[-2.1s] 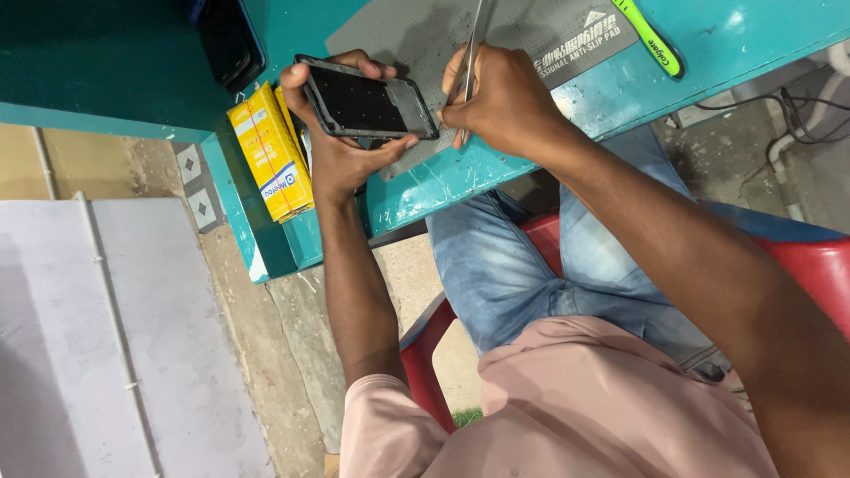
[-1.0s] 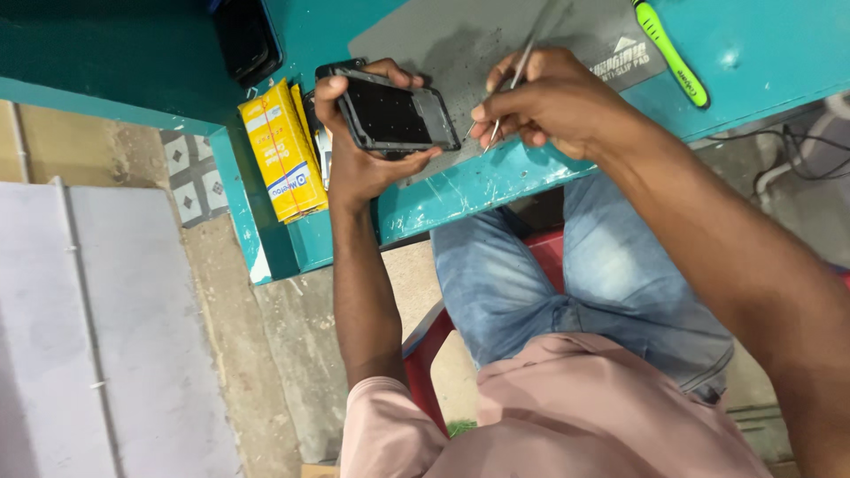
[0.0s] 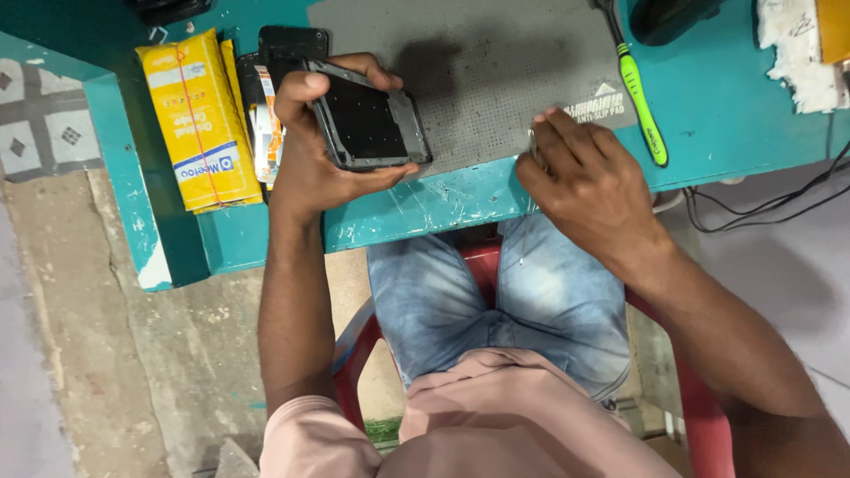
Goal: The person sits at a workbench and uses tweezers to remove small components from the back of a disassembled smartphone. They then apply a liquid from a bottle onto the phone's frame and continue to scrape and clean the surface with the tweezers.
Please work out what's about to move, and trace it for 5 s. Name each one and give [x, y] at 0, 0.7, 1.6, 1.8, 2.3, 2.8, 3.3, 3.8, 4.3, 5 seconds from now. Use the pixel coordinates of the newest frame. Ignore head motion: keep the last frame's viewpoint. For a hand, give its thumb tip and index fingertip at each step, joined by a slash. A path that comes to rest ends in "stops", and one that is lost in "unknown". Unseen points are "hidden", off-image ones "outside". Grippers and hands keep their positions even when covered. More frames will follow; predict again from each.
disassembled smartphone frame: [368, 118] [362, 121] [361, 111] [362, 108] [371, 113] [374, 114] [376, 114] [379, 115] [378, 109] [379, 101]
metal tweezers: [534, 143] [639, 135] [518, 75] [532, 89] [482, 68] [475, 52] [463, 44] [451, 45] [459, 49] [466, 60]
left hand: [422, 171]/[330, 79] [418, 175]/[323, 79] [416, 168]/[316, 66] [417, 167]/[318, 64] [421, 166]/[325, 66] [421, 165]/[326, 66] [424, 167]/[330, 63] [424, 170]/[336, 65] [426, 161]/[338, 57] [423, 154]/[334, 47]
right hand: [538, 159]/[544, 162] [551, 153]/[578, 136] [455, 97]/[465, 79] [460, 100]/[470, 81] [428, 93]/[446, 63] [424, 81]/[441, 64] [422, 80]/[438, 59] [421, 89]/[437, 58] [425, 94]/[439, 71] [435, 113]/[444, 90]

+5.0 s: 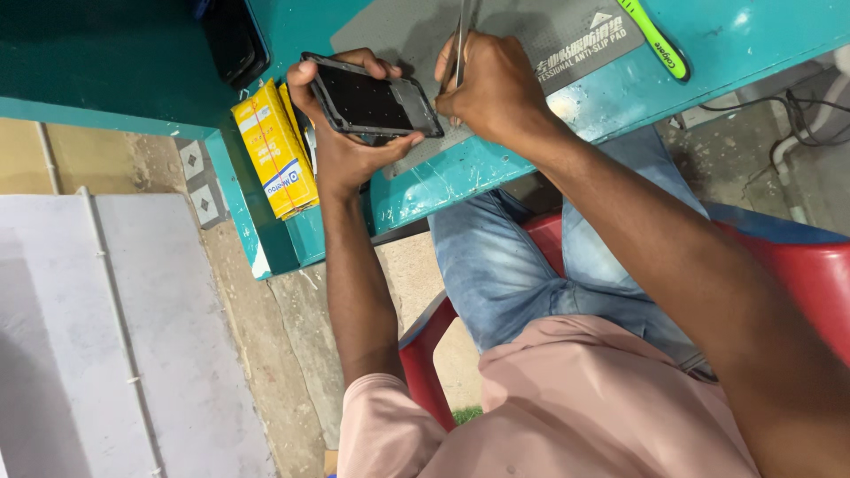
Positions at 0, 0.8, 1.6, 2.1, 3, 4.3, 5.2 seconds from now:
metal tweezers: [460, 46] [457, 50] [465, 55] [468, 60] [503, 63] [696, 57] [633, 134]
left hand: [431, 140]/[319, 64] [430, 138]/[321, 62] [436, 138]/[340, 51] [438, 141]/[344, 53] [432, 133]/[329, 44] [426, 134]/[325, 53] [422, 135]/[320, 58]
right hand: [442, 102]/[445, 79] [445, 113]/[447, 92] [447, 120]/[450, 101] [446, 121]/[450, 97] [471, 85]/[484, 64] [614, 80]/[612, 66] [583, 100]/[577, 76]

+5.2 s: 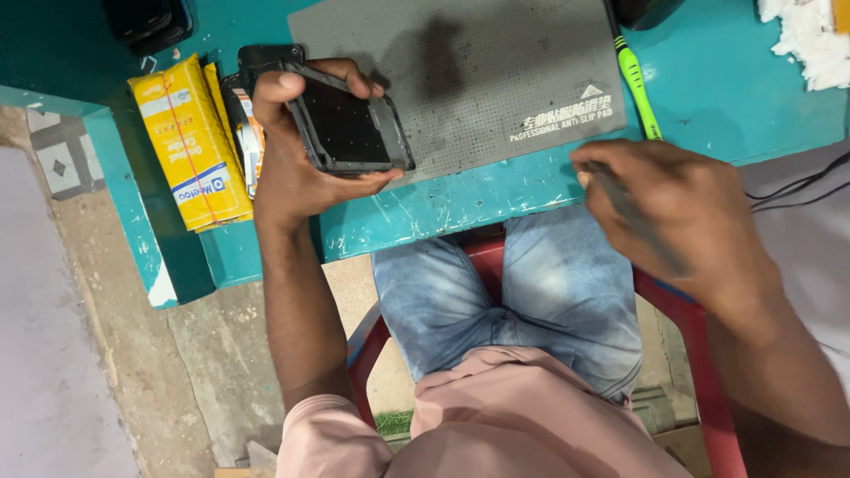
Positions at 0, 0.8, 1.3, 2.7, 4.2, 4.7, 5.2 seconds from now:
disassembled smartphone frame: [348, 123] [326, 156] [277, 181] [264, 200] [267, 195] stops
metal tweezers: [637, 219] [621, 174] [622, 176] [611, 162] stops
left hand: [408, 174]/[305, 82] [396, 199]/[282, 84] [346, 237]/[222, 127] [337, 259]/[203, 159] [344, 248]/[213, 144] stops
right hand: [591, 172]/[589, 146] [575, 136]/[583, 119] [576, 123]/[587, 95] [571, 112]/[580, 97] stops

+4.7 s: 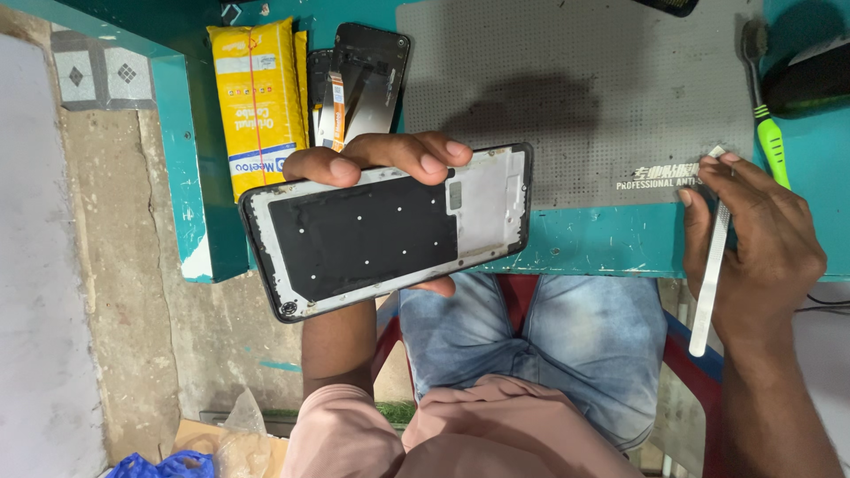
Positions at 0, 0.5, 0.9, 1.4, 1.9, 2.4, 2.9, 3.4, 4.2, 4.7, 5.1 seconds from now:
disassembled smartphone frame: [388, 230] [390, 228] [390, 227] [394, 224] [395, 225] [395, 229] [388, 240] [371, 235] [356, 249] [353, 258] [349, 273]
metal tweezers: [713, 258] [713, 257] [714, 258] [714, 257] [716, 259] [715, 260] [719, 259] [727, 257] [729, 246] [723, 257] [717, 260]
left hand: [446, 299]/[360, 175] [448, 294]/[362, 175] [447, 294]/[363, 173] [451, 291]/[372, 171] [450, 291]/[370, 169] [447, 294]/[369, 173] [442, 299]/[345, 193] [406, 295]/[315, 175] [367, 305]/[312, 169] [362, 314]/[317, 175] [353, 330]/[328, 198]
right hand: [687, 190]/[704, 176] [686, 191]/[703, 177] [686, 188]/[704, 176] [691, 189]/[707, 179] [691, 187]/[708, 180] [693, 189]/[712, 182] [705, 196]/[719, 182] [707, 202]/[727, 190] [716, 193]/[731, 181] [709, 199]/[721, 187] [700, 197]/[713, 180]

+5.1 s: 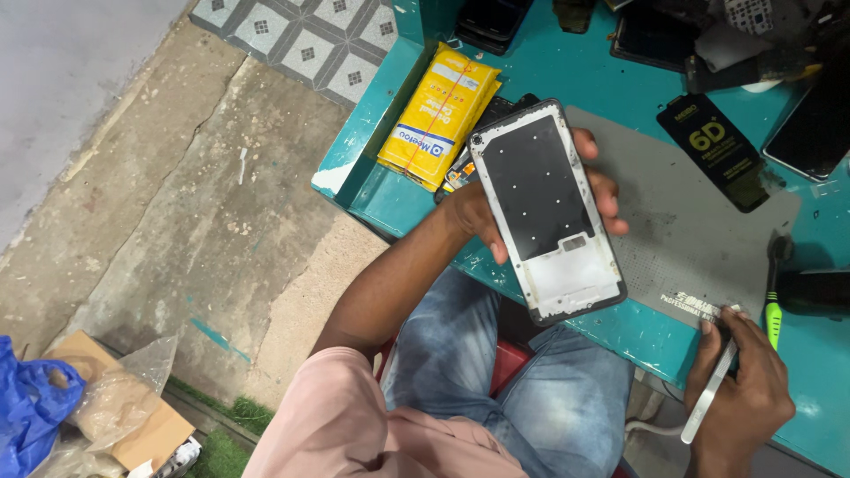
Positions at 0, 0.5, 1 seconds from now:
disassembled smartphone frame: [547, 212] [551, 211] [605, 277]
metal tweezers: [713, 382] [719, 390] [665, 357]
left hand: [499, 262]/[586, 155] [495, 236]/[625, 163] [577, 253]/[657, 271]
right hand: [715, 331]/[728, 322] [721, 324]/[728, 318] [657, 303]/[660, 289]

